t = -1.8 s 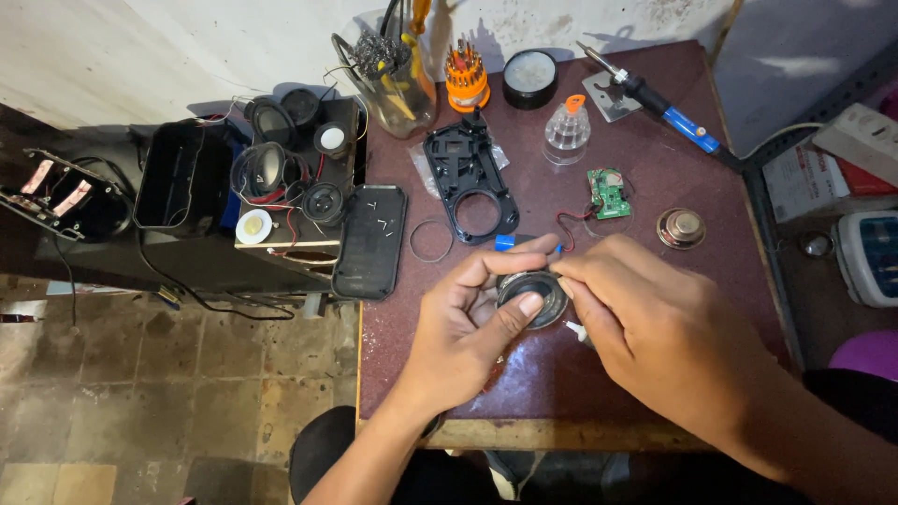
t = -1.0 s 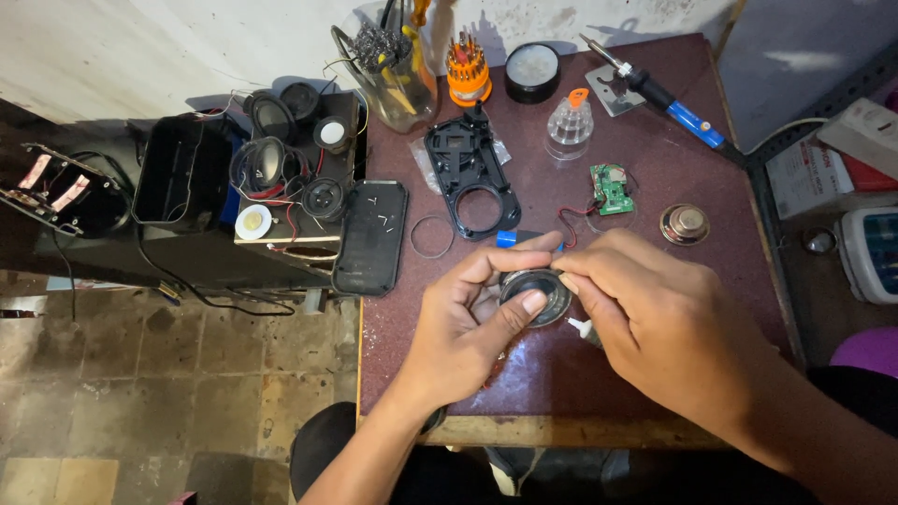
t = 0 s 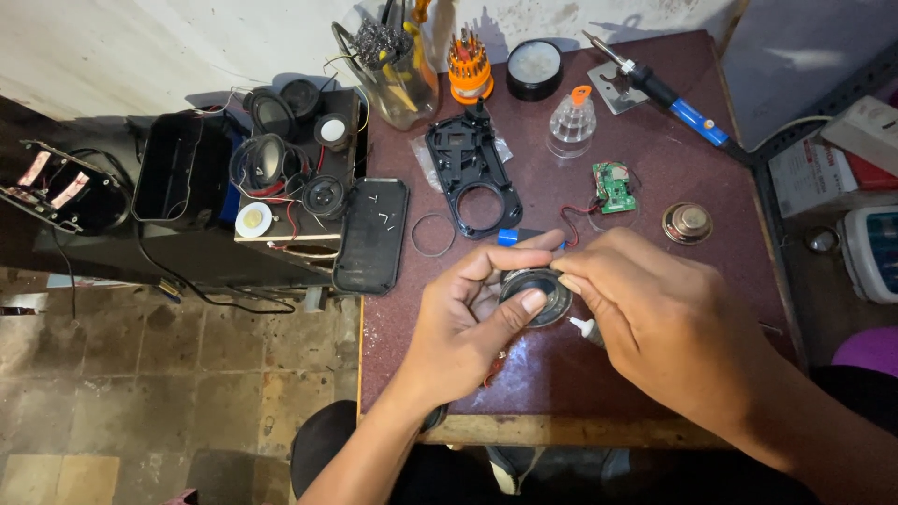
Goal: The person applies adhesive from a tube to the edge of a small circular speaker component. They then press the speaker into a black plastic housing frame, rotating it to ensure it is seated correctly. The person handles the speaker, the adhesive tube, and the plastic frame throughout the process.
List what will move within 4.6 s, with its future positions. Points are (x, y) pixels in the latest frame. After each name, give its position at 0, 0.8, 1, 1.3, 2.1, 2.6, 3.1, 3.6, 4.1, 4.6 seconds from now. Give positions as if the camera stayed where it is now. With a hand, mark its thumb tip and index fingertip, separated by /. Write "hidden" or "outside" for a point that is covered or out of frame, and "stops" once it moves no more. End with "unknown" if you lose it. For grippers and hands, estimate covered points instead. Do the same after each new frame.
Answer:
thin dark metal tweezers: hidden hidden hidden hidden (624, 288) (624, 279) (610, 288) (610, 298) (612, 296) (633, 275)
left hand: (539, 299)/(546, 263) (538, 299)/(547, 262) (537, 300)/(547, 263) (536, 299)/(546, 260) (536, 298)/(546, 260) (545, 305)/(548, 261) (558, 313)/(557, 259) (558, 314)/(555, 260) (557, 314)/(556, 261) (544, 310)/(551, 256)
right hand: (577, 275)/(551, 265) (582, 279)/(553, 264) (582, 283)/(557, 267) (583, 283)/(557, 264) (588, 269)/(569, 252) (568, 279)/(560, 272) (578, 283)/(566, 287) (577, 275)/(585, 290) (577, 282)/(565, 287) (564, 289)/(557, 284)

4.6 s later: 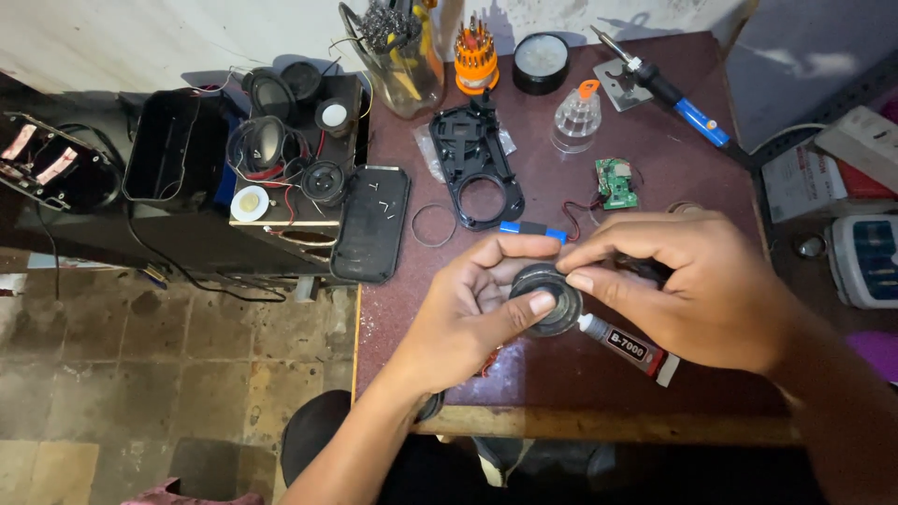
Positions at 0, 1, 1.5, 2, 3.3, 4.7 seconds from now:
thin dark metal tweezers: (640, 268) (639, 288) (643, 289) (646, 292) hidden hidden
left hand: (548, 301)/(556, 247) (546, 304)/(557, 245) (550, 310)/(552, 241) (553, 322)/(554, 238) (544, 321)/(554, 226) (541, 311)/(547, 228)
right hand: (570, 280)/(563, 275) (573, 297)/(550, 282) (573, 294)/(547, 279) (570, 301)/(560, 294) (547, 343)/(524, 263) (540, 334)/(531, 257)

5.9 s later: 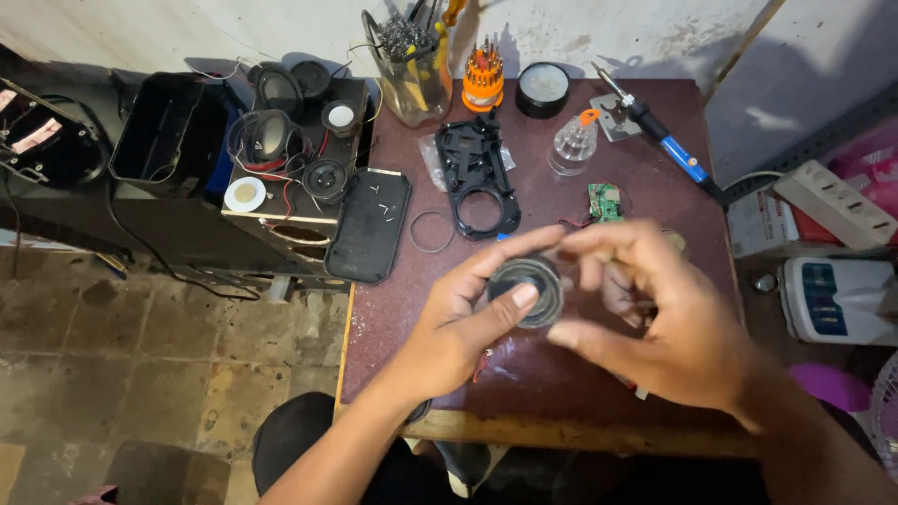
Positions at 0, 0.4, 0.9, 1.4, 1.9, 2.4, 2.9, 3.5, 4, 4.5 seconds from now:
small round black speaker: (525, 293) (489, 264) (496, 269) (521, 265) (540, 273) (543, 291) (539, 292) (537, 286) (542, 288) (534, 290)
thin dark metal tweezers: (643, 310) (629, 258) (634, 273) (632, 282) hidden hidden hidden hidden hidden hidden
left hand: (534, 292)/(555, 238) (498, 261)/(503, 197) (511, 283)/(511, 195) (470, 256)/(513, 200) (451, 280)/(531, 203) (535, 310)/(541, 239) (532, 307)/(538, 244) (533, 305)/(535, 243) (537, 308)/(537, 241) (542, 315)/(540, 240)
right hand: (559, 334)/(572, 251) (606, 269)/(593, 259) (561, 269)/(557, 260) (564, 265)/(549, 249) (516, 292)/(554, 239) (537, 306)/(562, 259) (532, 313)/(557, 266) (530, 310)/(557, 263) (529, 315)/(564, 260) (579, 287)/(565, 254)

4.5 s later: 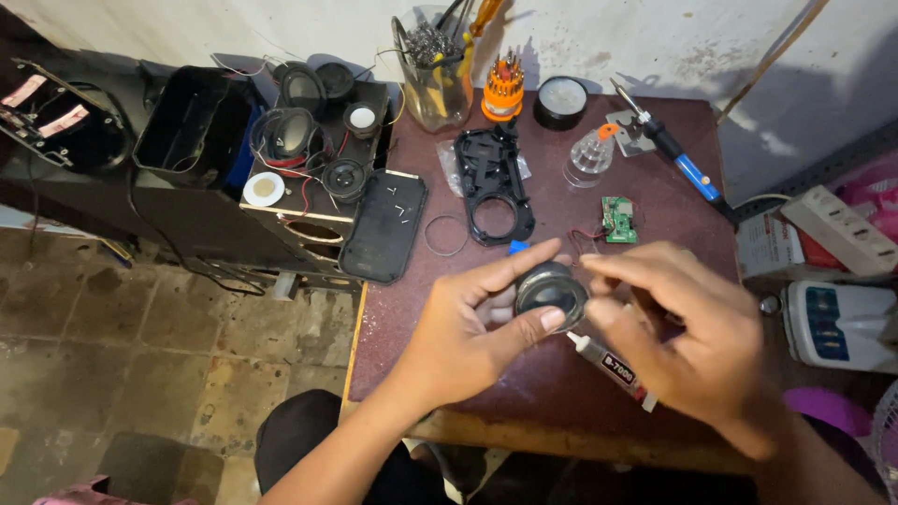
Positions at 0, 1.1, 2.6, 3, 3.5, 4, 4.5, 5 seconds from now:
small round black speaker: (550, 296) (559, 324) (559, 324) (561, 323) (562, 320) (569, 332) (568, 328) (541, 291)
left hand: (558, 321)/(558, 248) (573, 347)/(574, 284) (571, 344)/(575, 283) (573, 341)/(579, 282) (573, 343)/(580, 282) (571, 345)/(582, 284) (572, 344)/(585, 282) (534, 277)/(569, 232)
right hand: (597, 295)/(584, 262) (594, 301)/(591, 307) (595, 317)/(579, 307) (591, 309)/(571, 302) (603, 307)/(580, 301) (618, 308)/(589, 305) (624, 304)/(591, 305) (635, 287)/(619, 293)

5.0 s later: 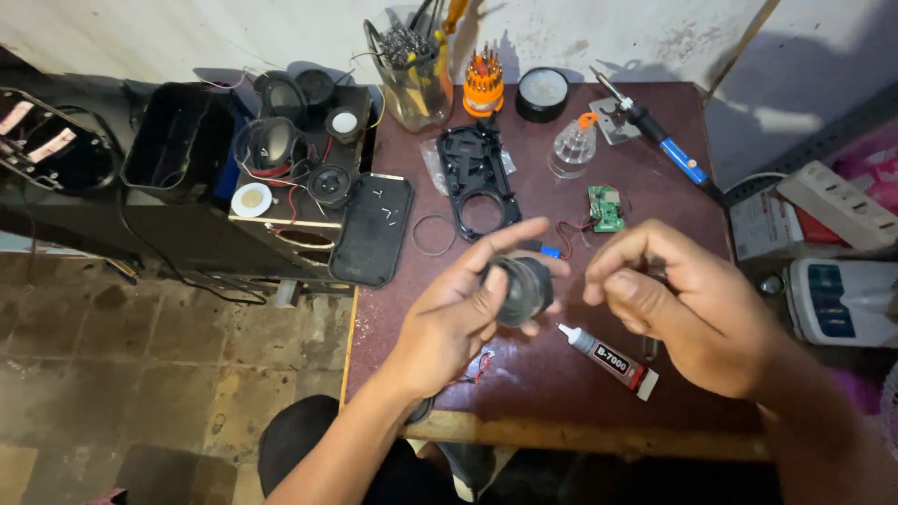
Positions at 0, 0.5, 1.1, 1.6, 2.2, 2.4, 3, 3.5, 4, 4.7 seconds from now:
small round black speaker: (518, 289) (466, 305) (478, 315) (474, 320) (486, 320) (490, 322) (495, 324) (500, 325) stops
thin dark metal tweezers: (654, 297) (640, 310) (624, 324) (601, 330) (595, 328) (589, 333) (583, 341) (587, 342) (591, 339) (594, 337)
left hand: (507, 275)/(545, 227) (452, 239)/(526, 225) (445, 293)/(495, 234) (467, 317)/(495, 234) (487, 319)/(501, 235) (491, 320)/(502, 238) (499, 322)/(498, 234) (502, 325)/(505, 237) (504, 326)/(509, 238) (508, 323)/(515, 234)
right hand: (612, 279)/(598, 286) (645, 282)/(578, 219) (558, 332)/(541, 315) (586, 301)/(544, 269) (570, 315)/(556, 306) (556, 331)/(546, 315) (545, 333)/(530, 314) (549, 328)/(534, 313) (554, 335)/(539, 318) (559, 334)/(543, 321)

